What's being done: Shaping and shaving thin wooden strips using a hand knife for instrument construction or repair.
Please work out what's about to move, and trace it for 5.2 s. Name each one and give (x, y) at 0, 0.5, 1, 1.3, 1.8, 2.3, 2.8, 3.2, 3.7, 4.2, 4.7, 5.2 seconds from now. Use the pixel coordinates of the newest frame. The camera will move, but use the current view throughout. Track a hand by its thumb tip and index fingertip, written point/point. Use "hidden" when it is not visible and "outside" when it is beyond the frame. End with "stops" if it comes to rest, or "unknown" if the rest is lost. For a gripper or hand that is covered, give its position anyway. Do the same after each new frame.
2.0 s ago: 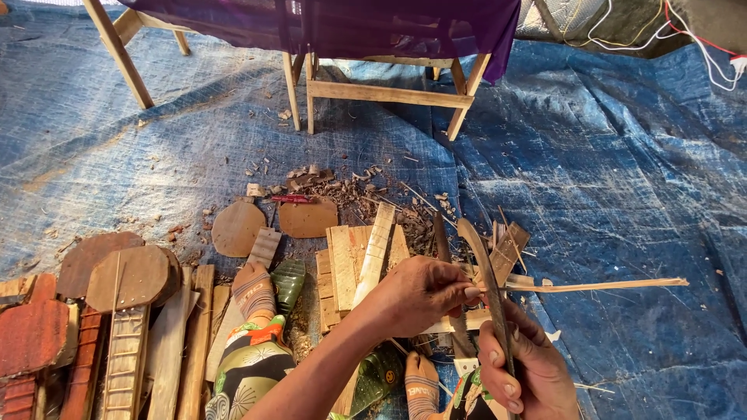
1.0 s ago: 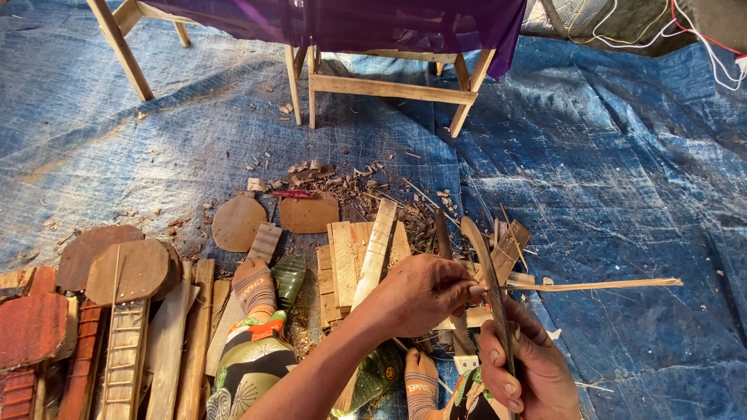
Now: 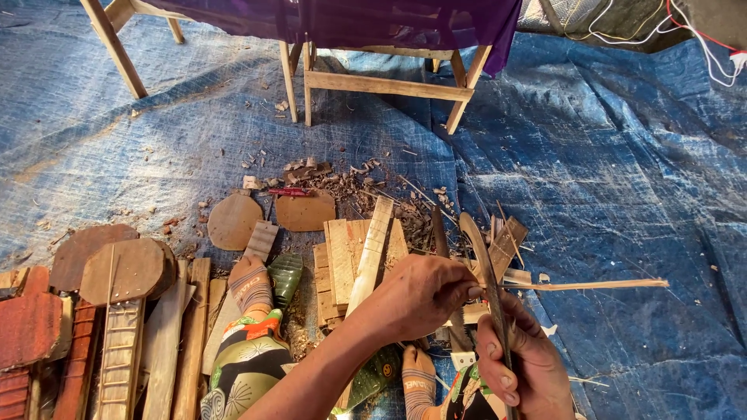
thin bamboo strip: (572, 286) (573, 293) (586, 300) (590, 297) (594, 301) (597, 308) (602, 306) (584, 304) (582, 292) (583, 300) (565, 291) (571, 299)
left hand: (477, 294)/(470, 301) (477, 310)/(473, 317) (449, 303)/(457, 306) (459, 269)/(454, 271) (487, 306)/(471, 305) (483, 312)/(466, 316) (482, 328)/(475, 327) (480, 318)/(464, 322) (484, 310)/(464, 320) (463, 322)/(468, 325) (470, 322)/(455, 323) (463, 318)/(449, 324)
right hand: (512, 326)/(498, 292) (518, 324)/(507, 303) (522, 321)/(500, 296) (523, 322)/(502, 296) (522, 324)/(505, 294) (522, 327)/(505, 297) (524, 333)/(513, 304) (517, 326)/(506, 298) (516, 330)/(503, 299) (509, 334)/(492, 311) (507, 328)/(492, 298) (511, 334)/(499, 304)

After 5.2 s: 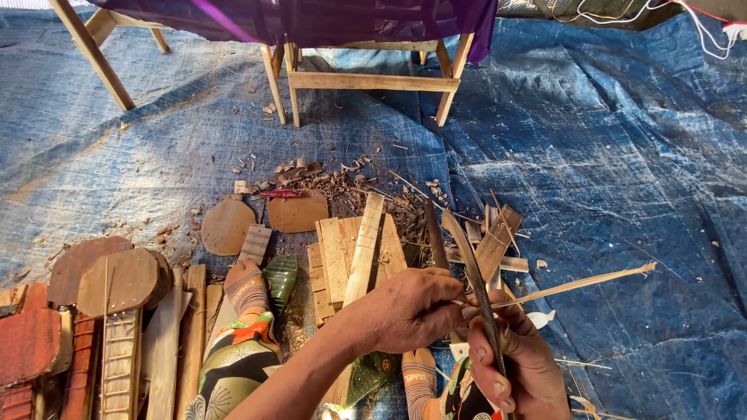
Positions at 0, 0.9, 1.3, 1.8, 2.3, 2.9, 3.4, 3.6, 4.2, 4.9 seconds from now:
thin bamboo strip: (560, 288) (474, 253) (454, 192) (478, 213) (471, 235) (392, 202) (402, 200) (405, 204) (401, 211) (399, 209)
left hand: (453, 314)/(439, 321) (410, 258)/(391, 276) (390, 235)/(389, 244) (404, 244)/(398, 262) (409, 242)/(400, 247) (390, 191)/(390, 179) (399, 192)/(397, 186) (398, 192)/(399, 187) (383, 186)/(402, 209) (380, 185)/(396, 198)
right hand: (503, 326)/(491, 297) (506, 325)/(453, 284) (411, 341)/(409, 353) (390, 359)/(393, 360) (428, 250)/(421, 230) (404, 207)/(395, 201) (410, 209)/(402, 206) (412, 207)/(404, 206) (413, 225)/(410, 212) (411, 228)/(407, 209)

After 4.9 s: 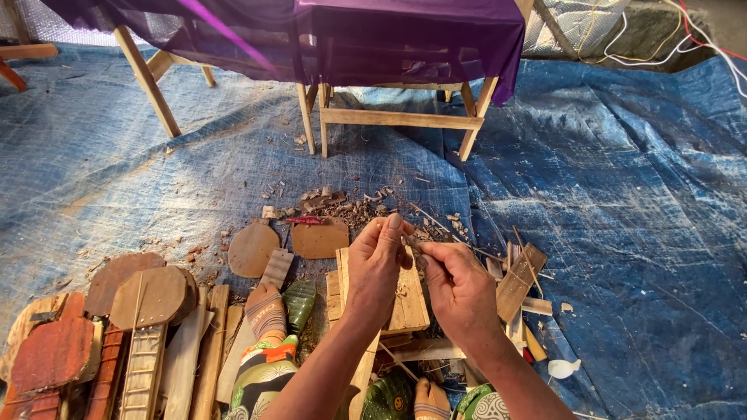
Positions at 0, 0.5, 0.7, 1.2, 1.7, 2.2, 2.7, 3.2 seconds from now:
thin bamboo strip: (413, 246) (447, 261) (433, 244) (397, 240) (387, 236) (393, 235) (419, 247) (432, 269)
thin bamboo sliver: hidden hidden hidden (441, 281) (444, 294) (463, 289) hidden hidden
left hand: (395, 223)/(411, 236) (433, 243)/(436, 253) (425, 233)/(430, 241) (383, 215)/(405, 232) (386, 230)/(402, 229) (397, 231)/(413, 232) (414, 241)/(425, 221) (423, 258)/(433, 245)
right hand: (425, 266)/(421, 246) (440, 251)/(430, 243) (442, 252)/(433, 245) (450, 246)/(439, 241) (476, 225)/(466, 222) (480, 223)/(472, 222) (435, 256)/(437, 228) (435, 297)/(434, 266)

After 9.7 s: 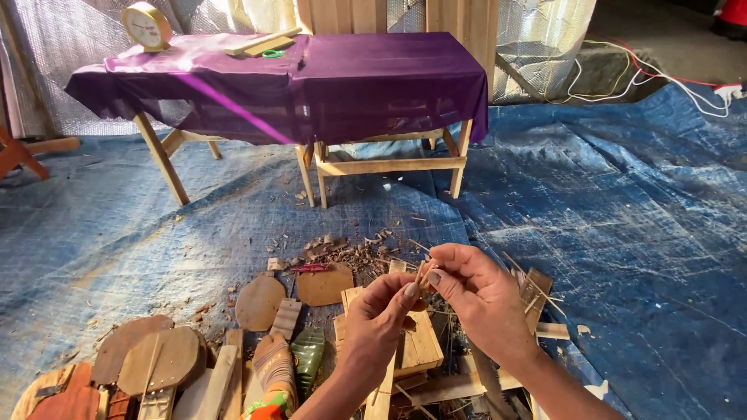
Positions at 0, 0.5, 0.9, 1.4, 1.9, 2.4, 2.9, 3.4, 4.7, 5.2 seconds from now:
thin bamboo strip: (423, 275) (428, 282) (432, 285) (432, 292) (406, 361) (424, 355) (407, 285) (407, 296) (437, 189) (432, 188)
left hand: (416, 290)/(421, 288) (424, 296)/(429, 293) (428, 301)/(433, 295) (431, 302)/(435, 301) (428, 313)/(427, 316) (406, 286)/(408, 295) (404, 282)/(409, 287) (407, 285)/(401, 267) (394, 253)/(404, 254) (385, 248)/(394, 249)
right hand: (434, 280)/(430, 258) (439, 286)/(442, 258) (443, 290)/(446, 259) (442, 292)/(435, 269) (436, 302)/(428, 287) (450, 281)/(440, 271) (413, 304)/(408, 293) (423, 308)/(416, 309) unknown

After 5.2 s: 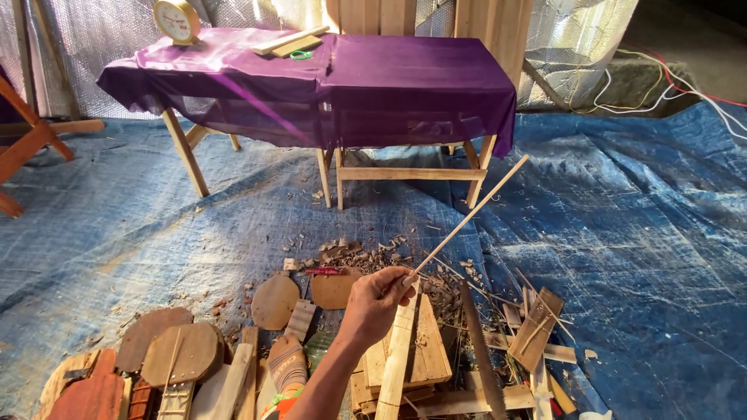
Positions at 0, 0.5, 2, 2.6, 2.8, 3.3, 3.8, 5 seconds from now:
long curved knife: hidden (489, 336) (476, 352) (483, 355) (484, 352) (488, 354) stops
thin bamboo strip: (465, 222) (495, 254) (589, 352) (588, 361) (582, 363) (588, 362) (587, 367) (591, 380)
left hand: (411, 280)/(420, 280) (424, 301)/(433, 305) (461, 373)/(473, 366) (467, 383)/(477, 380) (470, 385)/(479, 384) (476, 382)/(475, 375) (473, 382)/(477, 377) (476, 390)/(481, 387)

